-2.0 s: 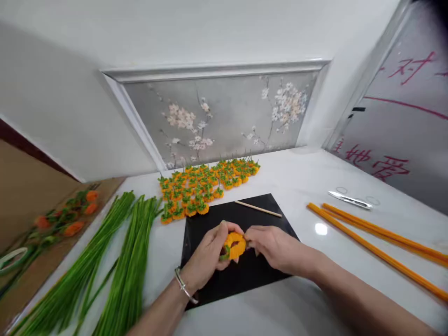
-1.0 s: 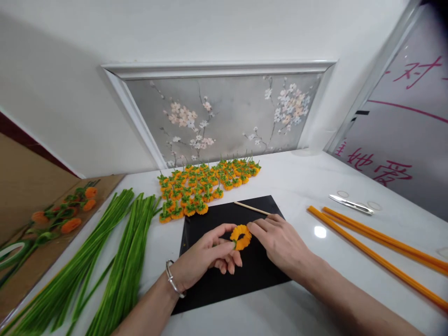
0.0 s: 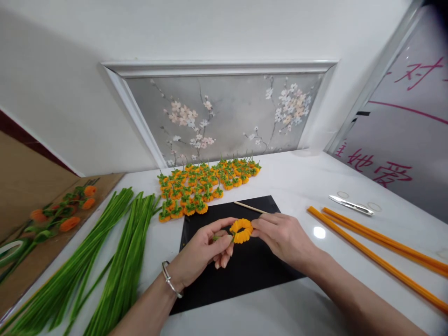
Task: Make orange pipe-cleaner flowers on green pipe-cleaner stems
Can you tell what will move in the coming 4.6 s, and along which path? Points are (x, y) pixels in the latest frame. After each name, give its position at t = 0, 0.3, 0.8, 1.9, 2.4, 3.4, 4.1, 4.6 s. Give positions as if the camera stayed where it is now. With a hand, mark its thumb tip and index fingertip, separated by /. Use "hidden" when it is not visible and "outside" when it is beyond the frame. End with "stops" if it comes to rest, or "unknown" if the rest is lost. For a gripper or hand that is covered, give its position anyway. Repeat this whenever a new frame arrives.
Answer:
orange pipe-cleaner flower with green stem: (241, 231) (238, 229) (235, 232) (229, 232) (234, 229) (238, 237) (234, 239) (234, 241)
left hand: (235, 233)/(238, 222) (228, 225)/(226, 227) (222, 219)/(219, 223) (215, 214)/(214, 219) (237, 239)/(235, 215) (235, 238)/(240, 228) (226, 226)/(240, 228) (229, 226)/(241, 233)
right hand: (253, 228)/(253, 231) (253, 229)/(250, 232) (258, 241)/(252, 241) (252, 244)/(238, 229) (257, 238)/(242, 225) (256, 236)/(249, 241) (251, 243)/(256, 258) (247, 245)/(257, 261)

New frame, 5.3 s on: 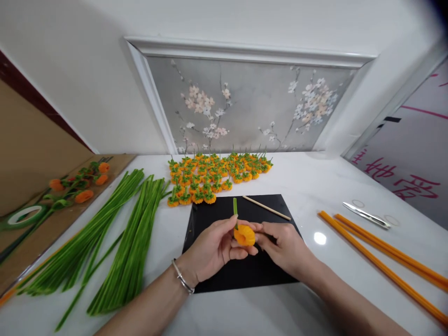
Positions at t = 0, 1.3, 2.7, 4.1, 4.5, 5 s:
orange pipe-cleaner flower with green stem: (244, 235) (251, 240) (250, 232) (250, 231) (251, 231) (249, 226)
left hand: (239, 216)/(255, 229) (250, 244)/(261, 233) (251, 235)/(253, 229) (251, 226)/(255, 221) (256, 236)/(258, 224) (254, 236)/(256, 217)
right hand: (255, 234)/(261, 247) (260, 231)/(253, 224) (268, 220)/(262, 225) (273, 224)/(258, 224) (271, 223)/(258, 224) (265, 224)/(257, 225)

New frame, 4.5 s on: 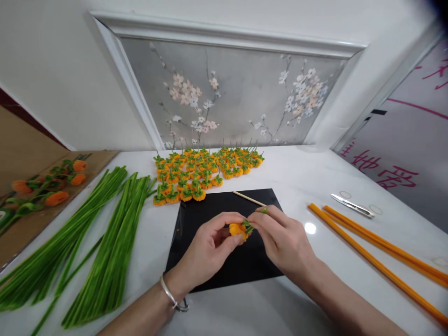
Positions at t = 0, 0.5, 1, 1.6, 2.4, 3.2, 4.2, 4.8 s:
left hand: (244, 236)/(246, 222) (243, 235)/(244, 216) (241, 234)/(242, 217) (241, 232)/(252, 216) (246, 237)/(254, 222) (231, 217)/(252, 229) (248, 240)/(252, 220) (241, 225)/(244, 216)
right hand: (260, 221)/(247, 223) (253, 222)/(245, 223) (253, 226)/(238, 215) (260, 223)/(251, 227) (255, 227)/(256, 237) (254, 226)/(248, 234) (258, 231)/(242, 229) (256, 228)/(244, 230)

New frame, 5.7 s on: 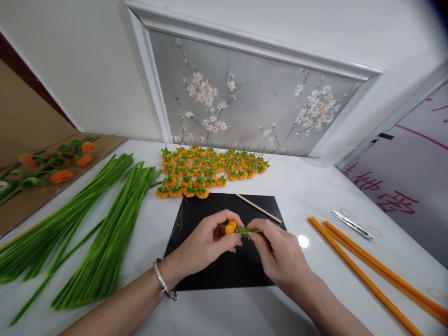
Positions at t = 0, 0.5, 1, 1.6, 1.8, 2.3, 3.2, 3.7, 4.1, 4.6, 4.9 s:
orange pipe-cleaner flower with green stem: (233, 228) (234, 233) (234, 231) (237, 239) (235, 235) (232, 227) (241, 242) (240, 240) (242, 238) (253, 233) (253, 241)
left hand: (243, 235)/(246, 232) (238, 225)/(241, 225) (242, 222)/(244, 228) (246, 228)/(248, 237) (242, 222)/(245, 230) (235, 215)/(239, 216) (248, 238)/(253, 244) (246, 235)/(253, 235) (252, 252)/(251, 237) (254, 240)/(254, 229) (249, 240)/(261, 239)
right hand: (255, 233)/(247, 235) (258, 227)/(255, 237) (258, 234)/(244, 231) (265, 232)/(253, 234) (265, 232)/(253, 234) (252, 247)/(242, 251) (259, 233)/(248, 235) (252, 238)/(247, 237) (254, 234)/(249, 239) (253, 232)/(253, 238) (252, 231)/(253, 241)

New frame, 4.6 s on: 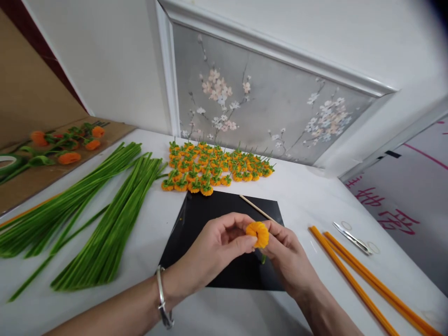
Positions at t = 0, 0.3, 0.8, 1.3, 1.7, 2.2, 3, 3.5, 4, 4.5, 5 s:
orange pipe-cleaner flower with green stem: (258, 234) (258, 242) (258, 238) (251, 235) (249, 233) (259, 229) (253, 226) (253, 228) (252, 228) (248, 227) (244, 221)
left hand: (260, 240)/(260, 230) (254, 240)/(266, 240) (245, 215)/(255, 240) (256, 238)/(255, 229) (249, 242)/(261, 224) (265, 245)/(261, 223) (253, 235)/(250, 224) (249, 234)/(255, 229) (248, 233)/(255, 228) (247, 229)/(251, 227) (244, 221)/(247, 217)
right hand: (258, 232)/(257, 239) (258, 231)/(257, 242) (264, 231)/(263, 239) (265, 237)/(258, 242) (258, 236)/(249, 236) (265, 230)/(260, 235) (260, 232)/(258, 222) (262, 232)/(254, 228) (259, 233)/(254, 227) (257, 229)/(248, 229) (250, 224)/(244, 219)

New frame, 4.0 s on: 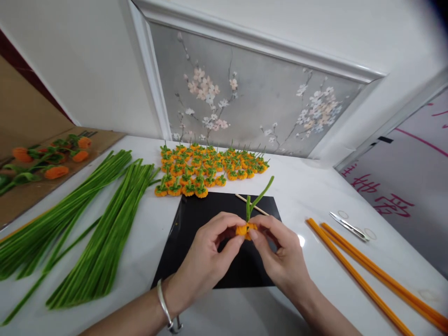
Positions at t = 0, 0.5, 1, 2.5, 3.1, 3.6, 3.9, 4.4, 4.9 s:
orange pipe-cleaner flower with green stem: (246, 230) (242, 229) (238, 223) (238, 216) (239, 219) (239, 221) (239, 217) (241, 221) (237, 218)
left hand: (243, 234)/(249, 229) (241, 231)/(246, 228) (239, 223)/(241, 218) (238, 222)/(234, 211) (233, 224)/(239, 220) (234, 224)/(243, 220) (232, 220)/(237, 216) (234, 224)/(245, 221) (232, 219)/(233, 205)
right hand: (254, 233)/(248, 228) (251, 229)/(243, 230) (245, 225)/(239, 220) (243, 219)/(239, 213) (243, 220)/(236, 218) (243, 222)/(240, 226) (241, 222)/(241, 212) (247, 223)/(238, 208) (244, 223)/(244, 203)

